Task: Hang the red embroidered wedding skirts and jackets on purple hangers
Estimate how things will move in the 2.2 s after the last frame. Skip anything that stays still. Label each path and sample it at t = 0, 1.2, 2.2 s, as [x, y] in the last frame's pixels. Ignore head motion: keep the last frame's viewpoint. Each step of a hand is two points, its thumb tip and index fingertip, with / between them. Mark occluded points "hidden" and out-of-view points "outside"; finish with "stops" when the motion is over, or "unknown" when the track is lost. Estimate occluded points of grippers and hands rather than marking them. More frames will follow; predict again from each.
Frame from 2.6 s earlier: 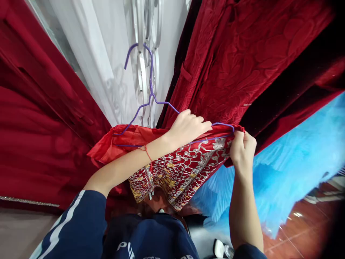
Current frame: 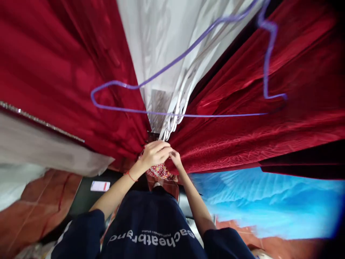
red embroidered wedding skirt: [160, 168] [149, 166] [152, 193]
left hand: [168, 149]/[172, 151] [141, 171]/[141, 171] unknown
right hand: [167, 150]/[167, 148] [150, 161]/[152, 158] [186, 173]/[188, 173]

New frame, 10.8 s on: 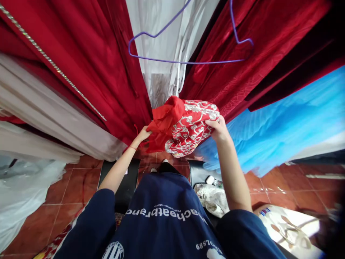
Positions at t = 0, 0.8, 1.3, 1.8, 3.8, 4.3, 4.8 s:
red embroidered wedding skirt: [181, 128] [170, 114] [178, 109] [186, 112] [192, 76] [193, 81] [215, 79]
left hand: [154, 129]/[152, 124] [164, 76]/[165, 77] [154, 96]/[147, 93] [157, 105]/[155, 111] [186, 24]/[187, 29] [175, 36]/[171, 39] [176, 38]/[169, 39]
right hand: [204, 120]/[201, 116] [196, 118]/[192, 119] [215, 86]/[211, 90] [219, 85]/[217, 90] unknown

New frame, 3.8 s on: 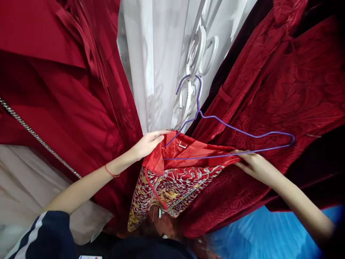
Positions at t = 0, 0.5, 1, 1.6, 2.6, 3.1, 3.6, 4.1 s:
red embroidered wedding skirt: [175, 176] [180, 174] [200, 186] [203, 185] [179, 174] [178, 175] [173, 173] [167, 168]
left hand: [168, 135]/[171, 133] [162, 136]/[161, 134] [163, 137]/[159, 133] [163, 139]/[159, 138] [137, 126]/[138, 123] [134, 135]/[138, 136] [131, 148]/[137, 141] [138, 125]/[136, 126]

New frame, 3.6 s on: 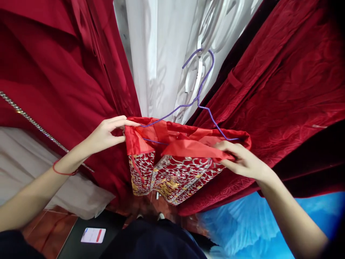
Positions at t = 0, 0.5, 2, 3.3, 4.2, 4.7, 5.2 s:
red embroidered wedding skirt: [175, 160] [170, 155] [164, 161] [159, 157] [173, 157] stops
left hand: [132, 134]/[138, 127] [139, 108]/[138, 110] [149, 132]/[155, 126] [153, 119]/[141, 124] [151, 111]/[137, 119] [150, 110]/[136, 120] [167, 162]/[167, 153]
right hand: [215, 158]/[212, 156] [209, 137]/[207, 136] [164, 127]/[162, 128] [162, 121]/[149, 111] [175, 164]/[177, 162] [180, 156]/[184, 157] [178, 161]/[180, 160]

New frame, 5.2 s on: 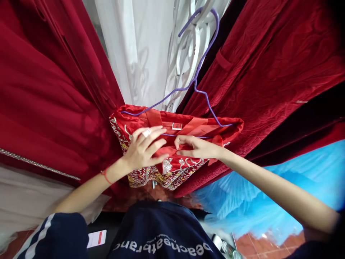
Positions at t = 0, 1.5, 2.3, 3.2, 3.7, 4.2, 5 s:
red embroidered wedding skirt: [170, 150] [168, 149] [171, 154] [168, 155] [163, 155] [168, 151] [171, 149]
left hand: [166, 155]/[165, 145] [174, 184]/[182, 186] [178, 192]/[187, 196] [151, 151]/[155, 142] [143, 127]/[142, 123] [152, 75]/[145, 85] [139, 157]/[141, 157]
right hand: [177, 152]/[178, 150] [227, 139]/[220, 143] unknown

